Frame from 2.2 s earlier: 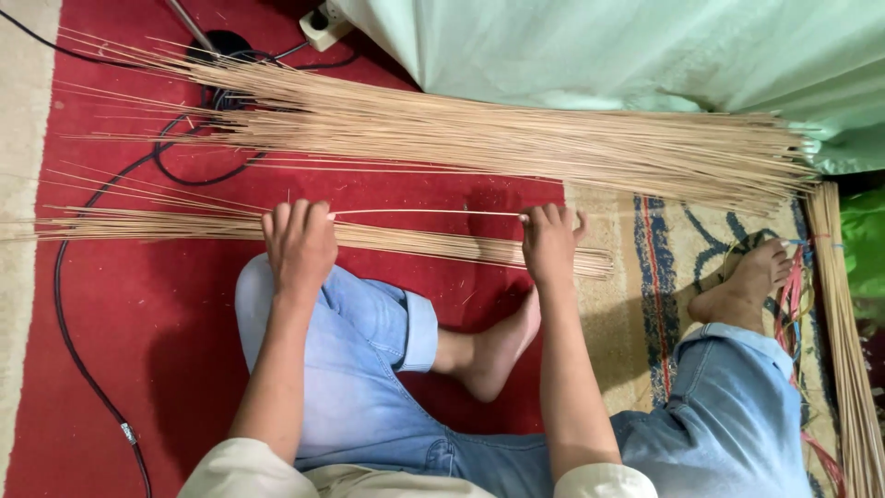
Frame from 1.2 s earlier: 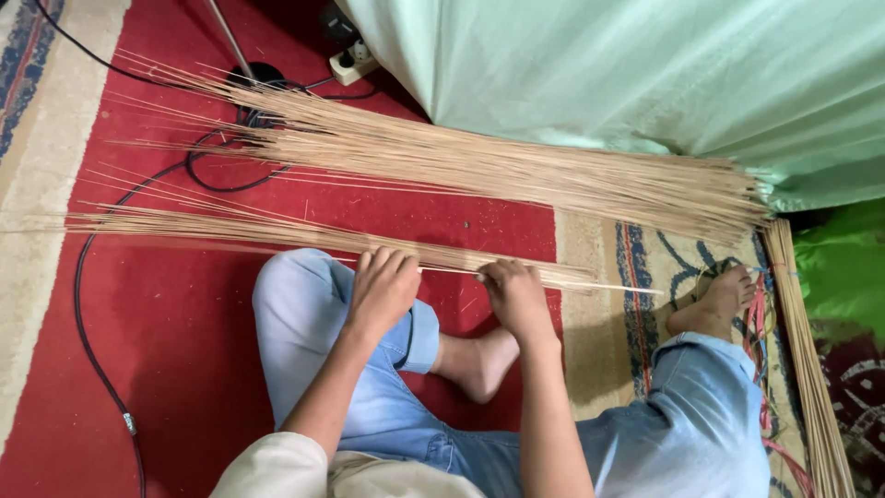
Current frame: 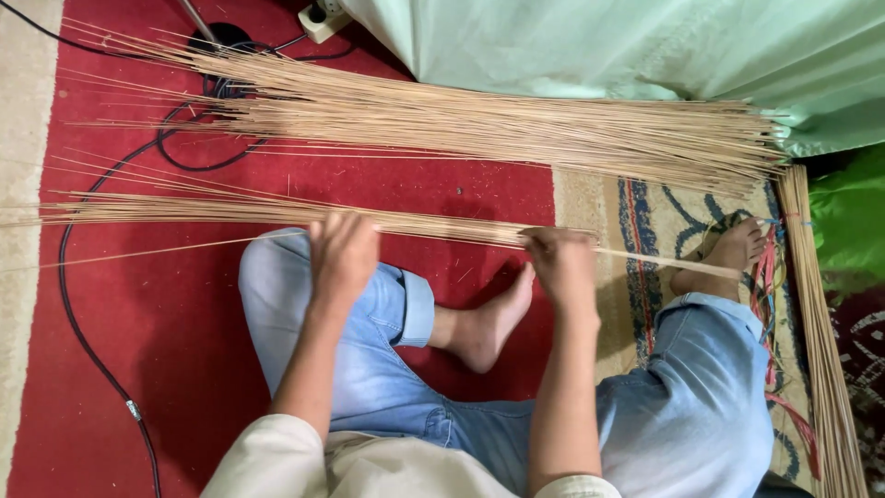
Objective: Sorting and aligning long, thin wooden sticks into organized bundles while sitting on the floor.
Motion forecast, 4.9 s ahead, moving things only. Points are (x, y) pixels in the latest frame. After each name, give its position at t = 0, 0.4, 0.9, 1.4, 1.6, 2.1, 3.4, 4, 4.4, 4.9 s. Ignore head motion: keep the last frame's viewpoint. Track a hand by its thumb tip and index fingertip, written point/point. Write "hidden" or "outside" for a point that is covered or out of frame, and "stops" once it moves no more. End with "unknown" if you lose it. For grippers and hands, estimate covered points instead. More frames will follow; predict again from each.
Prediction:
long thin wooden stick: (384, 230) (366, 229) (370, 226) (397, 234) (409, 229) (378, 227) hidden hidden hidden hidden
long thin wooden stick: hidden hidden hidden hidden hidden hidden hidden (418, 181) (396, 202) (374, 253)
left hand: (375, 227)/(370, 238) (378, 224)/(375, 234) (387, 225)/(383, 231) (400, 234)/(398, 238) (385, 224)/(385, 233) (400, 226)/(395, 226) (423, 235)/(407, 208) (399, 194)/(398, 182) (335, 200)/(341, 193) (338, 247)/(336, 252)
right hand: (524, 241)/(526, 238) (520, 236)/(523, 232) (513, 229)/(517, 228) (486, 241)/(489, 243) (512, 234)/(515, 236) (496, 235)/(490, 233) (509, 251)/(531, 227) (517, 227)/(540, 203) (521, 215)/(523, 206) (564, 287)/(561, 286)

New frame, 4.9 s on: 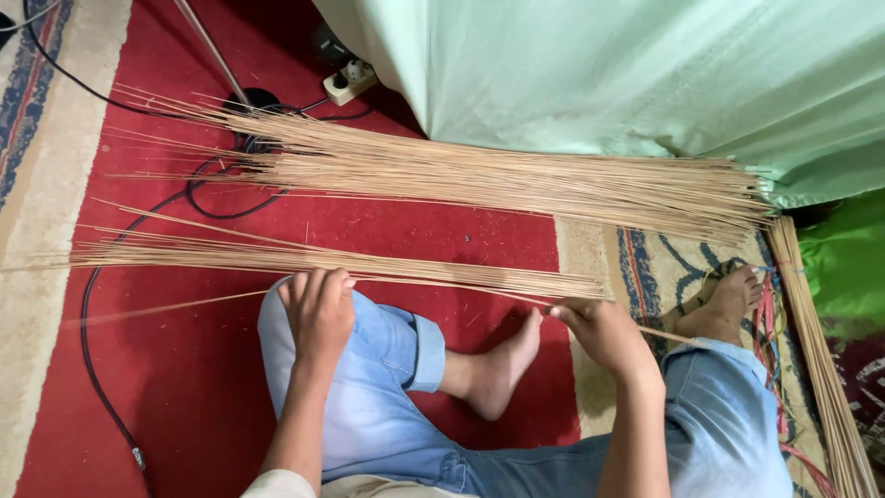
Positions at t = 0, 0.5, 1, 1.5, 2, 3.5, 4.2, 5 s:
long thin wooden stick: (384, 279) (367, 306) (424, 316) (439, 291) (418, 312) (409, 301) (398, 302) (386, 287)
left hand: (352, 273)/(350, 278) (393, 305)/(381, 313) (417, 317)/(403, 327) (367, 299)/(358, 312) (417, 310)/(407, 319) (398, 301)/(386, 311) (417, 302)/(407, 308) (383, 289)/(370, 294)
right hand: (555, 313)/(553, 313) (557, 330)/(557, 324) (528, 321)/(524, 319) (564, 310)/(562, 309) (524, 326)/(518, 326) (535, 313)/(531, 307) (522, 315)/(519, 311) (565, 313)/(564, 307)

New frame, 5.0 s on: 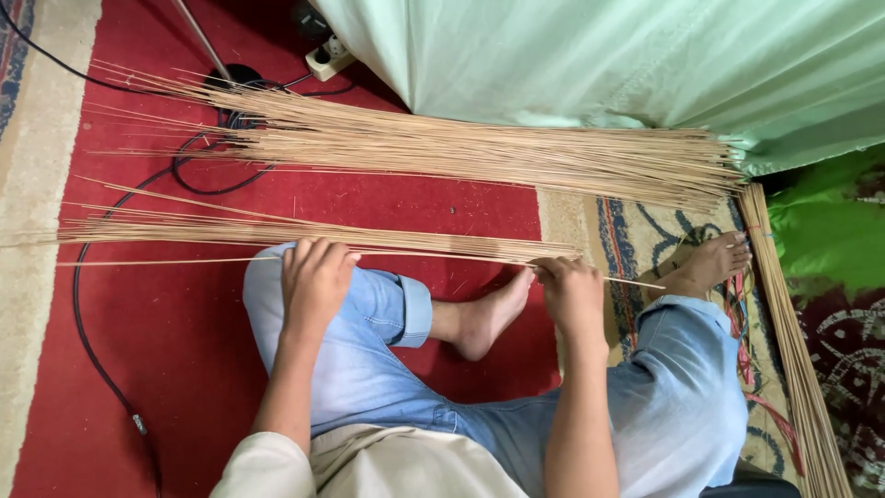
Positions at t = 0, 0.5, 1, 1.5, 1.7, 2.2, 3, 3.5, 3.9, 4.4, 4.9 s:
long thin wooden stick: (362, 253) (324, 268) (318, 263) (310, 273) (303, 274) (314, 282) (378, 299) (369, 332) (377, 326) (429, 332) (409, 326)
left hand: (359, 253)/(346, 259) (380, 264)/(371, 272) (385, 262)/(379, 266) (354, 271)/(340, 271) (354, 271)/(341, 271) (367, 277)/(354, 276) (402, 296)/(385, 301) (375, 332)/(360, 341) (365, 322)/(354, 336) (426, 326)/(406, 339) (437, 323)/(421, 331)
right hand: (535, 274)/(534, 269) (521, 276)/(520, 271) (496, 277)/(492, 269) (484, 286)/(482, 280) (489, 281)/(489, 276) (516, 284)/(520, 280) (507, 308)/(511, 304) (534, 350)/(541, 340) (557, 360)/(547, 343) (525, 336)/(529, 331) (546, 337)/(551, 332)

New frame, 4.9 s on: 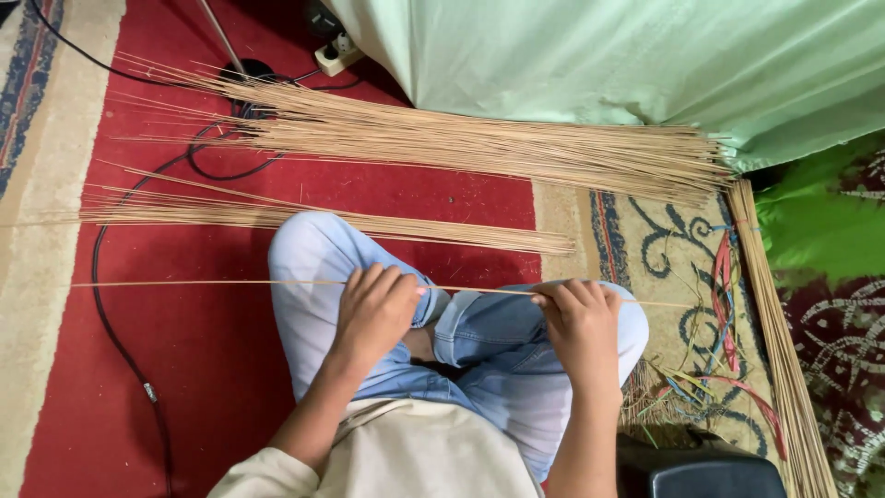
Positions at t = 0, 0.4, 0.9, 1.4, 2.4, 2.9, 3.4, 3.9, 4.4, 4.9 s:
long thin wooden stick: (398, 285) (390, 277) (360, 223) hidden hidden hidden hidden hidden hidden hidden
left hand: (425, 282)/(410, 290) (413, 273)/(392, 284) (404, 230)/(397, 230) (384, 213)/(386, 212) (402, 242)/(402, 229) (395, 220)/(396, 206) (396, 227)/(394, 220) (397, 237)/(396, 235) (406, 236)/(405, 225) (412, 213)/(405, 201)
right hand: (527, 297)/(533, 292) (493, 292)/(497, 289) (523, 247)/(518, 245) (507, 229)/(509, 229) (498, 258)/(504, 245) (610, 199)/(613, 217) (598, 195)/(574, 192) (471, 254)/(473, 228) (483, 255)/(485, 237) (470, 235)/(481, 212)

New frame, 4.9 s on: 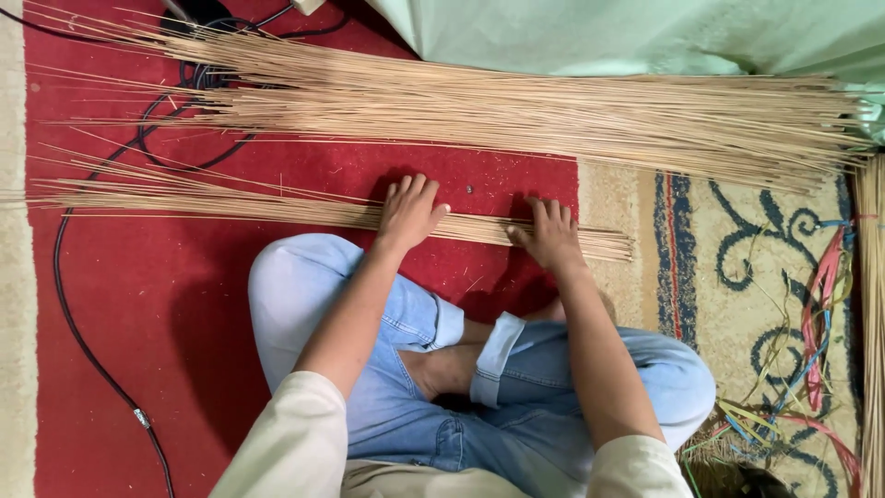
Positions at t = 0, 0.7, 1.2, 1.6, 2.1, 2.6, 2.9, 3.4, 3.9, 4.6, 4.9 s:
long thin wooden stick: hidden (446, 140) (444, 162) (415, 197) (384, 267) (436, 293) (423, 303) (394, 315) (431, 347) (397, 357) (358, 340)
left hand: (443, 207)/(434, 190) (445, 189)/(432, 167) (441, 191)/(428, 165) (409, 202)/(400, 203) (408, 265)/(388, 276) (399, 295)/(383, 305) (403, 303)/(389, 309) (396, 314)/(387, 324) (435, 346)/(423, 348) (417, 350)/(406, 359) (389, 335)/(377, 347)
right hand: (513, 232)/(529, 200) (527, 177)/(541, 143) (533, 170)/(540, 168) (548, 209)/(549, 196) (599, 296)/(596, 290) (602, 323)/(604, 321) (593, 329)/(597, 328) (590, 330)/(595, 331) (544, 356)/(538, 360) (556, 361)/(549, 360) (589, 356)/(591, 358)

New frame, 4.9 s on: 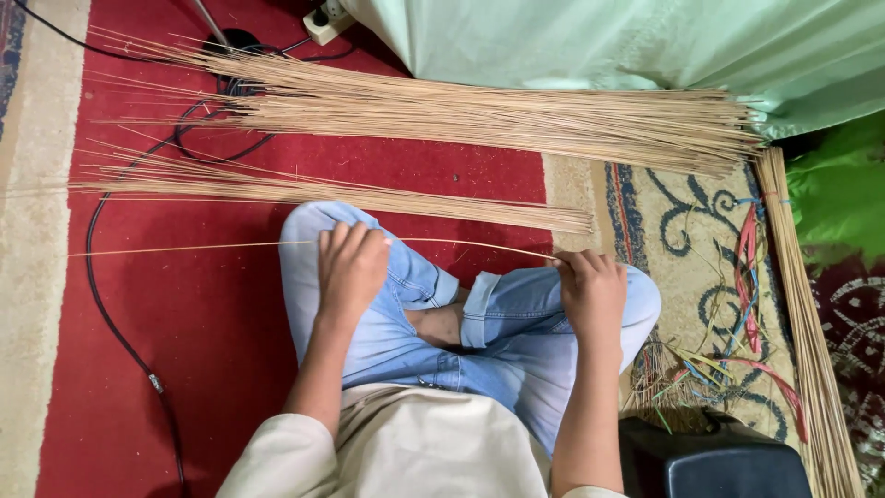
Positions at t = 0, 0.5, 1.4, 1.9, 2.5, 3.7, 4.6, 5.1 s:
long thin wooden stick: (365, 239) (407, 261) (462, 277) (387, 256) (350, 214) hidden hidden hidden
left hand: (391, 234)/(381, 245) (431, 258)/(411, 270) (452, 272)/(437, 283) (421, 255)/(413, 262) (356, 212)/(352, 217) (404, 202)/(404, 191) (426, 191)/(418, 172) (435, 167)/(421, 138)
right hand: (555, 259)/(556, 261) (533, 271)/(536, 272) (505, 278)/(503, 276) (533, 271)/(537, 271) (578, 243)/(580, 241) (529, 223)/(542, 203) (521, 211)/(536, 198) (522, 197)/(530, 185)

